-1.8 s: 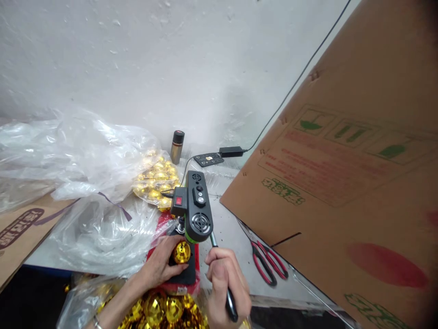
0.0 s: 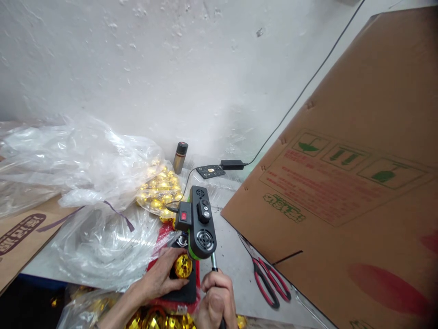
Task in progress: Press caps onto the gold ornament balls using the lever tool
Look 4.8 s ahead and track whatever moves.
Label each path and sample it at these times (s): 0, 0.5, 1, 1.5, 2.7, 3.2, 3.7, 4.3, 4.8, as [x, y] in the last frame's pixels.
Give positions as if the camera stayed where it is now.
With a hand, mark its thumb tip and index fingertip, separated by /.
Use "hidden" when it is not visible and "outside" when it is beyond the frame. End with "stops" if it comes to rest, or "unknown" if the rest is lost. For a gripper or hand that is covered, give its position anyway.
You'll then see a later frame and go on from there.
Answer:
press lever handle: [218, 293] [212, 287] [230, 286] [225, 295] hidden [223, 295] [223, 294] [220, 295] [218, 291]
gold ornament ball: [183, 266] [184, 265] [170, 288] outside hidden hidden hidden hidden hidden
gold ornament ball: hidden hidden hidden hidden [165, 218] [157, 286] [178, 262] [183, 266] [183, 266]
left hand: [182, 282]/[187, 254] [182, 284]/[187, 255] [170, 307]/[175, 271] outside/[129, 313] [169, 224]/[170, 215] [153, 278]/[158, 271] [180, 269]/[175, 248] [183, 277]/[183, 259] [184, 277]/[184, 259]
right hand: [216, 293]/[201, 302] [210, 296]/[196, 304] [230, 266]/[212, 287] [220, 279]/[208, 299] unknown

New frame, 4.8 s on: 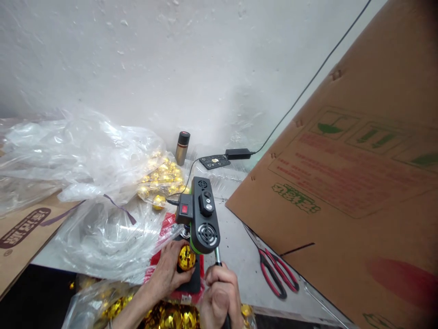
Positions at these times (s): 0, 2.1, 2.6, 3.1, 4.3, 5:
press lever handle: [222, 286] hidden hidden [233, 286] [221, 279] [220, 278]
gold ornament ball: [186, 258] hidden [110, 220] stops
gold ornament ball: [159, 203] [159, 203] [161, 203] [170, 246] [186, 257] [187, 257]
left hand: [188, 267]/[188, 250] [111, 221]/[118, 212] [162, 210]/[165, 203] [172, 243]/[170, 234] [185, 269]/[186, 246] [184, 270]/[186, 245]

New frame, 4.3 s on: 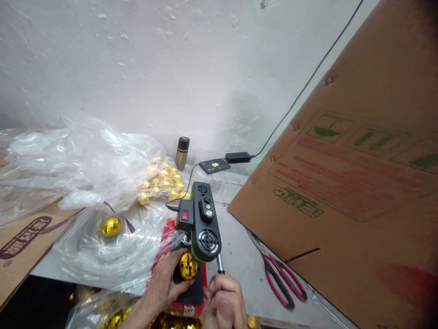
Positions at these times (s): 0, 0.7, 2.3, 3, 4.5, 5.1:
gold ornament ball: [188, 266] [189, 265] [132, 242] stops
gold ornament ball: [177, 222] [177, 222] [177, 222] [162, 249] [188, 266] [188, 265]
left hand: [187, 279]/[187, 253] [186, 280]/[188, 253] [156, 236]/[164, 223] [161, 241]/[165, 233] [188, 276]/[190, 255] [188, 276]/[189, 257]

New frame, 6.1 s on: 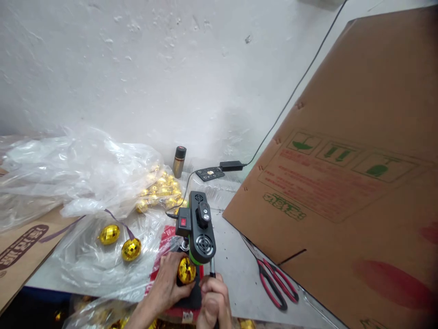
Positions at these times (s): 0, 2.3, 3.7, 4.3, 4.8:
press lever handle: [214, 291] [227, 289] hidden hidden [220, 286]
gold ornament ball: [187, 270] [108, 250] stops
gold ornament ball: [141, 207] [159, 247] [187, 271] stops
left hand: [187, 281]/[187, 264] [155, 235]/[164, 241] [189, 280]/[187, 263] stops
right hand: [214, 296]/[200, 303] [228, 273]/[209, 289] unknown

